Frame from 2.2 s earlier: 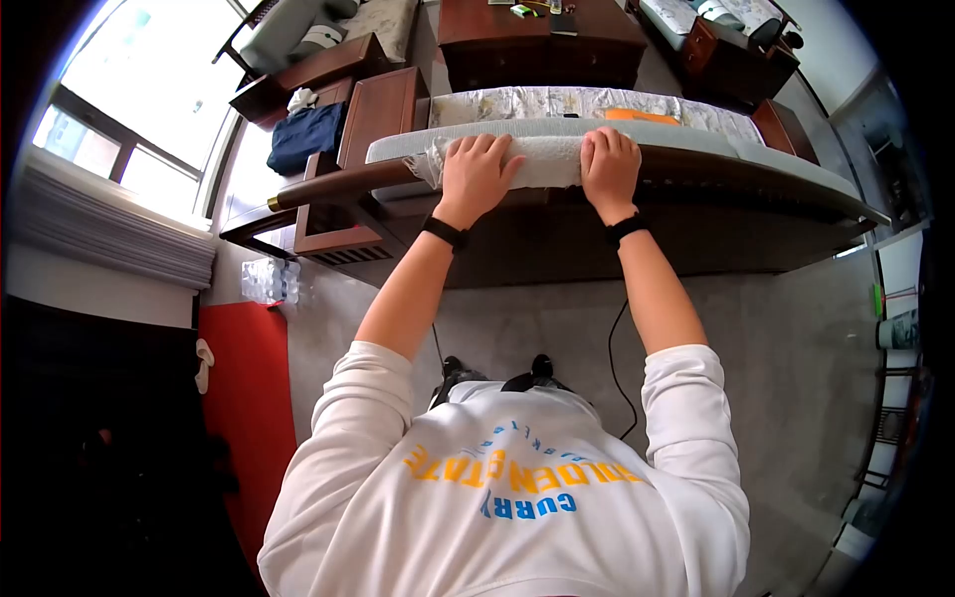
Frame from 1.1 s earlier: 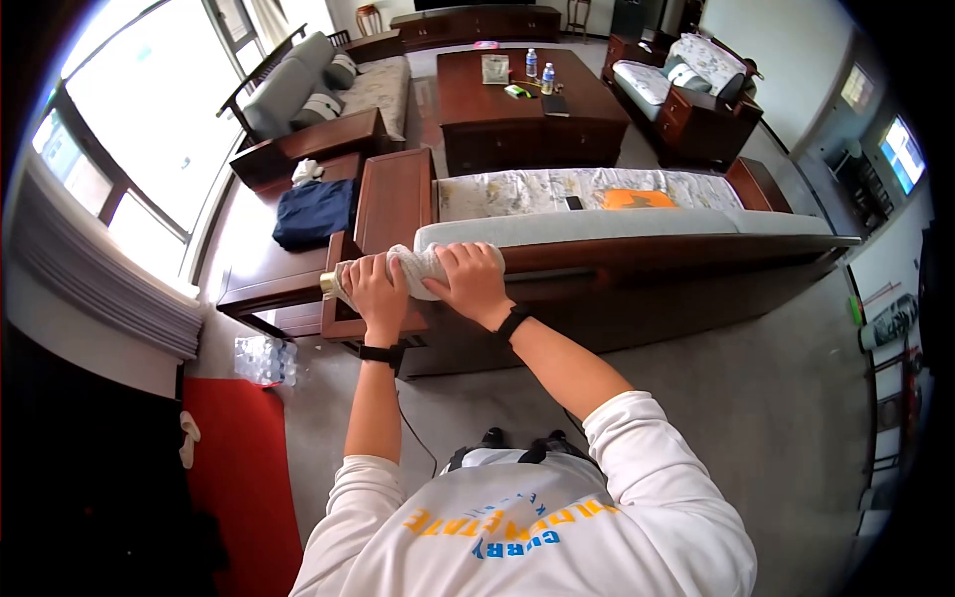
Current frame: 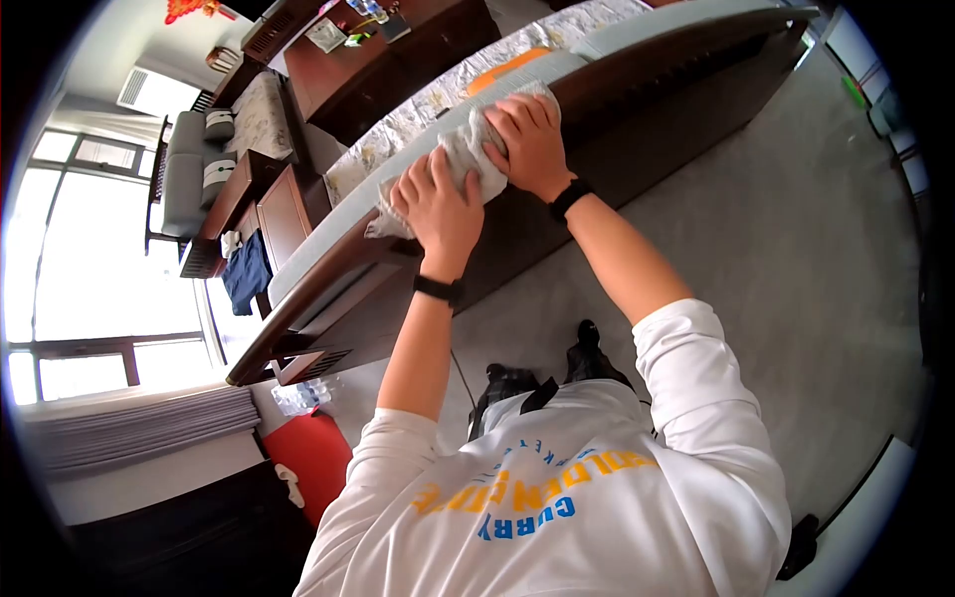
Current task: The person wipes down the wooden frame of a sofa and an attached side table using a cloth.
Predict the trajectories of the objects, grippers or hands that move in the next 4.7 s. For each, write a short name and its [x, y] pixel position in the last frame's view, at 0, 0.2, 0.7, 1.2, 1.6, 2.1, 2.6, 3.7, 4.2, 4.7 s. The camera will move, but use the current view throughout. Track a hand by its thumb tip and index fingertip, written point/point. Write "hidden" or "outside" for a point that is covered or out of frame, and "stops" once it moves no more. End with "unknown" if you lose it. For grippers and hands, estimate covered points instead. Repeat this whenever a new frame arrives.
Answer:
white cleaning cloth: [472, 155] [494, 138] [454, 171] [404, 261] [400, 281] [432, 256] [428, 259] [431, 263] [428, 271] [367, 315]
left hand: [469, 174]/[440, 149] [493, 162]/[467, 132] [443, 214]/[415, 184] [406, 287]/[392, 259] [393, 303]/[377, 281] [411, 283]/[397, 263] [398, 282]/[389, 269] [400, 286]/[390, 264] [402, 279]/[395, 257] [346, 332]/[344, 331]
right hand: [484, 141]/[491, 115] [517, 116]/[523, 97] [485, 157]/[489, 114] [411, 273]/[414, 240] [419, 274]/[425, 246] [455, 248]/[455, 220] [454, 252]/[454, 227] [463, 236]/[464, 228] [447, 243]/[442, 230] [387, 291]/[382, 283]

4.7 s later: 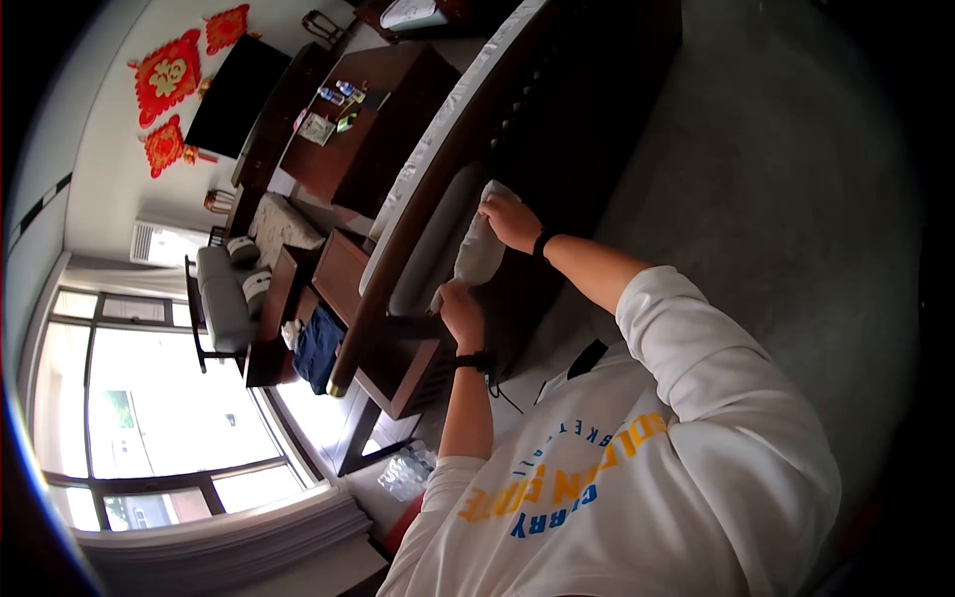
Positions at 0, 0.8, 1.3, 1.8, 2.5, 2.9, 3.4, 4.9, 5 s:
white cleaning cloth: [477, 254] [416, 300] [461, 217] [454, 219] [404, 322] [388, 349] [381, 291] [353, 353] [354, 353]
left hand: [461, 285]/[458, 286] [402, 308]/[397, 298] [446, 207]/[448, 198] [440, 212]/[441, 203] [380, 330]/[376, 323] [364, 367]/[358, 361] [365, 326]/[348, 318] [340, 376]/[320, 373] [340, 379]/[321, 376]
right hand: [490, 217]/[482, 215] [444, 279]/[436, 277] [489, 209]/[480, 205] [478, 211]/[478, 205] [437, 305]/[425, 297] [432, 315]/[422, 312] [402, 231]/[392, 229] [357, 314]/[343, 302] [357, 317]/[343, 304]

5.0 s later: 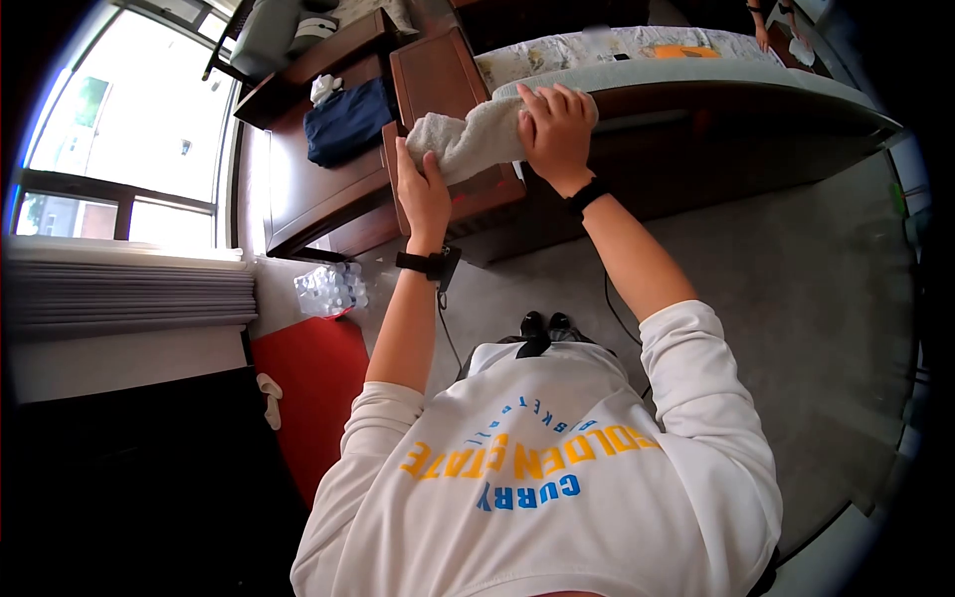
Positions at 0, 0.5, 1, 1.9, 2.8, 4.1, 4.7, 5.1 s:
white cleaning cloth: [477, 140] [460, 152] [448, 157] [442, 172] [442, 216] [449, 218] [453, 214] [461, 212]
left hand: [430, 153]/[404, 135] [418, 162]/[417, 170] [434, 148]/[419, 124] [434, 181]/[437, 164] [428, 215]/[425, 197] [446, 235]/[432, 205] [435, 241]/[424, 212] [431, 235]/[438, 212]
right hand: [524, 112]/[523, 89] [495, 132]/[501, 109] [470, 140]/[475, 115] [465, 149]/[453, 130] [456, 203]/[455, 191] [460, 202]/[474, 188] [478, 204]/[480, 181] [490, 197]/[490, 179]

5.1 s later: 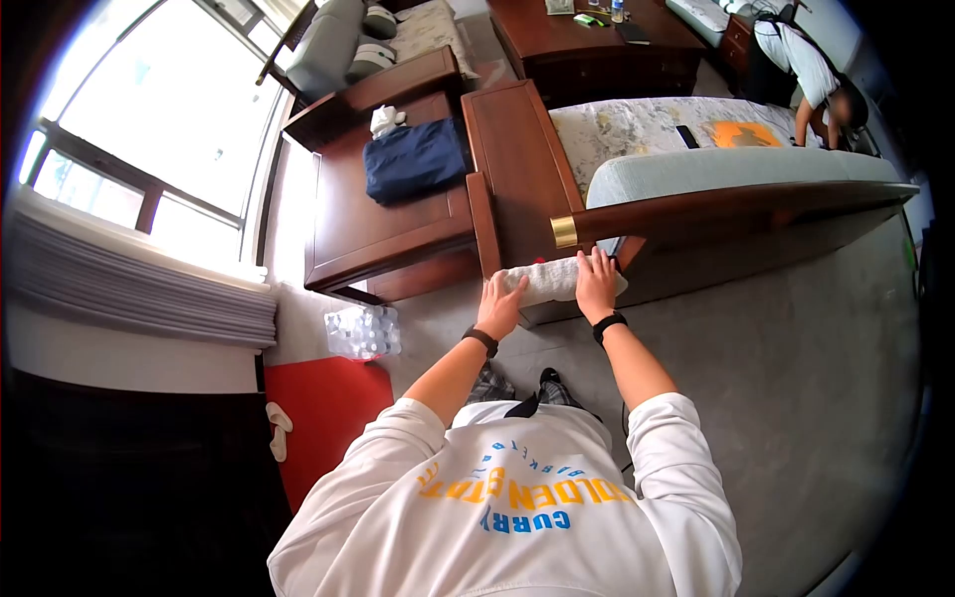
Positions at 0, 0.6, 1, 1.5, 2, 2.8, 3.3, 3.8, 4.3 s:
white cleaning cloth: [549, 281] [527, 295] [402, 290] [349, 317] [377, 271] [426, 227] [390, 240] [348, 263] [338, 263]
left hand: [515, 300]/[525, 278] [491, 298]/[499, 289] [369, 301]/[370, 289] [323, 336]/[319, 329] [343, 288]/[347, 281] [412, 236]/[408, 217] [382, 248]/[373, 237] [342, 273]/[330, 262] [335, 276]/[323, 266]
right hand: [580, 269]/[581, 251] [566, 292]/[559, 278] [438, 287]/[435, 284] [384, 294]/[381, 293] [418, 256]/[416, 255] [443, 227]/[458, 208] unknown

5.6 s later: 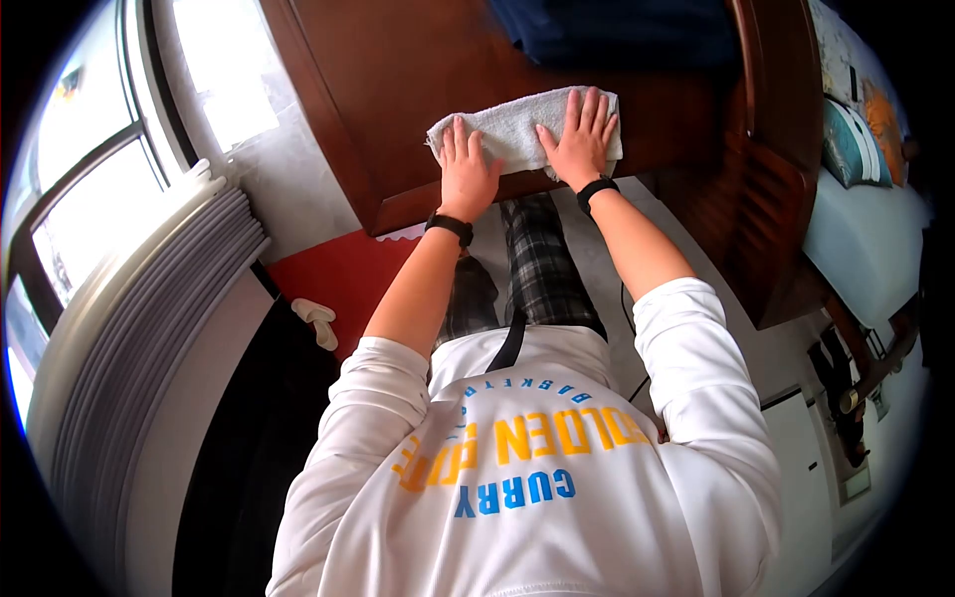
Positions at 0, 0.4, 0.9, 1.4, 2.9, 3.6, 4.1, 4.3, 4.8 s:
white cleaning cloth: [519, 130] [435, 172] [415, 192] [455, 167] [427, 156] [425, 156] [370, 60] [349, 24] [375, 56]
left hand: [499, 161]/[478, 131] [426, 213]/[406, 190] [421, 227]/[402, 199] [453, 202]/[421, 160] [392, 180]/[415, 150] [387, 171]/[419, 148] [336, 62]/[360, 24] [323, 21]/outside [343, 59]/[372, 13]

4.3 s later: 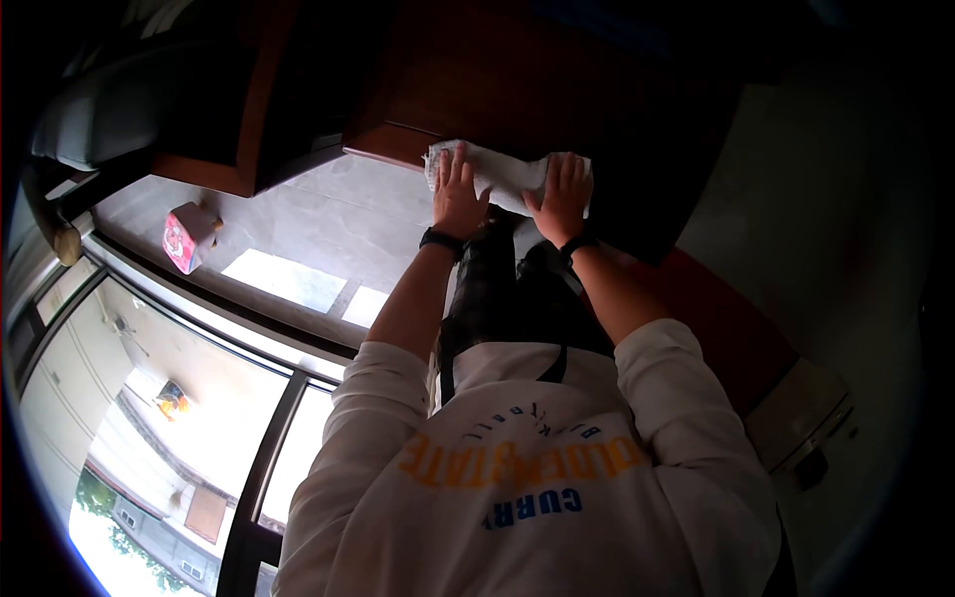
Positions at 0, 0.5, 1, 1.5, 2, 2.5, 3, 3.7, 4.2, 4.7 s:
white cleaning cloth: [509, 178] [547, 184] [620, 173] [613, 139] [504, 92] [426, 126] [519, 164] [621, 221] [543, 179] [419, 128]
left hand: [486, 189]/[474, 161] [529, 202]/[520, 160] [606, 181]/[611, 139] [587, 149]/[599, 105] [478, 109]/[477, 62] [410, 159]/[388, 118] [502, 196]/[487, 147] [599, 252]/[614, 222] [517, 203]/[529, 174] [391, 163]/[391, 128]
right hand: [528, 192]/[557, 156] [558, 198]/[592, 171] [629, 184]/[667, 173] [621, 145]/[665, 133] [519, 101]/[565, 76] [435, 137]/[463, 94] [529, 175]/[558, 146] [628, 222]/[657, 208] [542, 183]/[588, 159] [420, 134]/[462, 96]

